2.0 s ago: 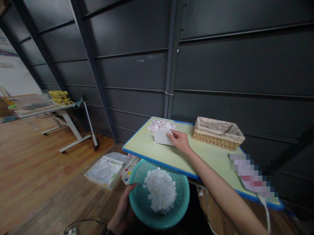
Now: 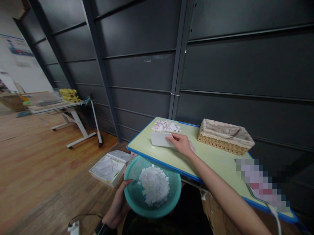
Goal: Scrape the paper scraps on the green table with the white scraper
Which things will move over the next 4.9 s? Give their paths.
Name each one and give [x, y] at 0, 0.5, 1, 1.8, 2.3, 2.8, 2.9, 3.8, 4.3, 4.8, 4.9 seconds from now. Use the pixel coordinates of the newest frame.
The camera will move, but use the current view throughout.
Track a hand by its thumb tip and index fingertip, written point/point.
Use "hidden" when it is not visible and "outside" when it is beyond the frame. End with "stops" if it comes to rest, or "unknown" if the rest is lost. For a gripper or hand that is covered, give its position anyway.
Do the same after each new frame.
white plastic scraper: [161, 140] [161, 147] [162, 147] [179, 136] [176, 138] [175, 135] [175, 135] [177, 137] [178, 137] [180, 135] [181, 135]
teal plastic basin with paper scraps: [153, 187] [153, 186] [154, 187] [161, 194] stops
left hand: [134, 181]/[138, 179] [135, 179]/[139, 178] [135, 180]/[138, 181] [142, 183]/[146, 180] stops
right hand: [168, 138]/[166, 138] [167, 145]/[166, 144] [168, 146]/[168, 145] [186, 130]/[184, 131] [183, 132]/[181, 131] [181, 131]/[181, 129] [181, 130]/[181, 128] [184, 130]/[183, 130] [184, 131]/[182, 130] [186, 130]/[185, 130] [187, 130]/[186, 130]

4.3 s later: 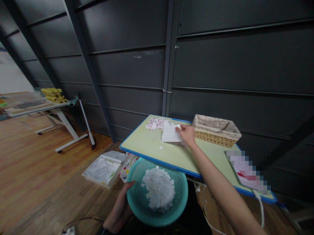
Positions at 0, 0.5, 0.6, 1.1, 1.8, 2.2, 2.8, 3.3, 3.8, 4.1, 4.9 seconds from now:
white plastic scraper: [171, 134] [173, 131] [174, 132] [170, 132] [172, 133] [173, 135] [172, 138] [169, 139] [164, 147] [170, 132] [177, 128]
right hand: [176, 128]/[176, 127] [179, 126]/[178, 126] [180, 127]/[179, 127] [177, 127]/[176, 126] [178, 127]/[177, 126] [178, 128]/[176, 127] [175, 131]/[173, 131] [172, 133]/[171, 133] [167, 138]/[165, 138] [175, 127]/[175, 127] [183, 123]/[183, 123]

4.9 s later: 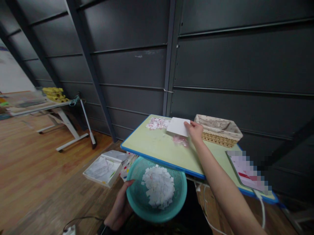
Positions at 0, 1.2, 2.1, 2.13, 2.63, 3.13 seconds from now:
white plastic scraper: [178, 127] [173, 129] [164, 129] [162, 129] [150, 142] [154, 148]
teal plastic basin with paper scraps: [156, 189] [157, 191] [156, 190] [155, 190] [146, 181] [148, 181]
left hand: [137, 181]/[141, 178] [138, 182]/[141, 178] [137, 181]/[141, 178] [137, 181]/[140, 178] [128, 178]/[132, 176] [130, 177]/[135, 173]
right hand: [184, 122]/[184, 122] [177, 126]/[176, 124] [167, 129]/[164, 127] [165, 129]/[163, 127] [158, 142]/[155, 143] [162, 154]/[158, 152]

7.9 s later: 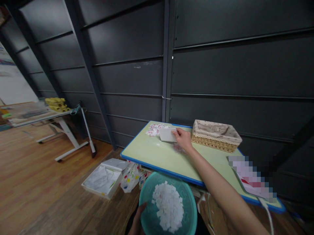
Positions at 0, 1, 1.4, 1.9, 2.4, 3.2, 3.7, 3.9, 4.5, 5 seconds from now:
white plastic scraper: [168, 134] [168, 136] [162, 140] [160, 145] [163, 138] [168, 135] stops
teal plastic basin with paper scraps: [168, 206] [157, 196] [150, 192] [150, 191] [151, 192] [152, 196] stops
left hand: [144, 201]/[151, 201] [139, 189]/[142, 186] [134, 186]/[138, 183] [132, 185]/[137, 180] [132, 185]/[138, 181] [133, 187]/[137, 182] stops
right hand: [174, 131]/[173, 133] [173, 133]/[172, 134] [167, 136]/[168, 139] [164, 140]/[168, 143] [169, 134]/[171, 136] [174, 132]/[173, 131] [174, 132]/[174, 131] [173, 133]/[173, 132] [174, 133]/[173, 133] [174, 133]/[174, 135]

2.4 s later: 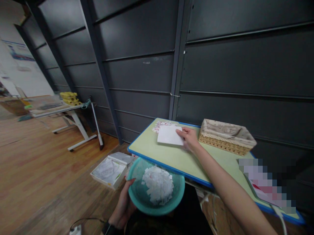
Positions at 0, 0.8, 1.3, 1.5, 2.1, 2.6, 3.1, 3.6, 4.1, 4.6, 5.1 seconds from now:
white plastic scraper: [169, 135] [175, 133] [176, 133] [175, 133] [176, 133] [176, 134] [171, 134] [172, 136] stops

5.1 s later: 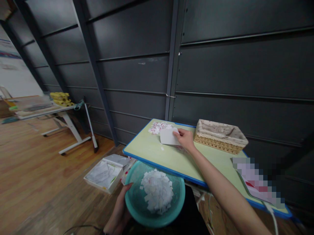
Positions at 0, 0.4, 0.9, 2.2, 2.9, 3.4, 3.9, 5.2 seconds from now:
white plastic scraper: [169, 136] [169, 138] [169, 140] [169, 142] [167, 143] [171, 134] [178, 131] [171, 133]
right hand: [175, 133]/[174, 134] [174, 133]/[173, 134] [174, 134]/[174, 136] [173, 135]/[175, 138] [171, 137]/[173, 139] [177, 129]/[178, 132] [183, 127]/[183, 129] [178, 130]/[176, 131]

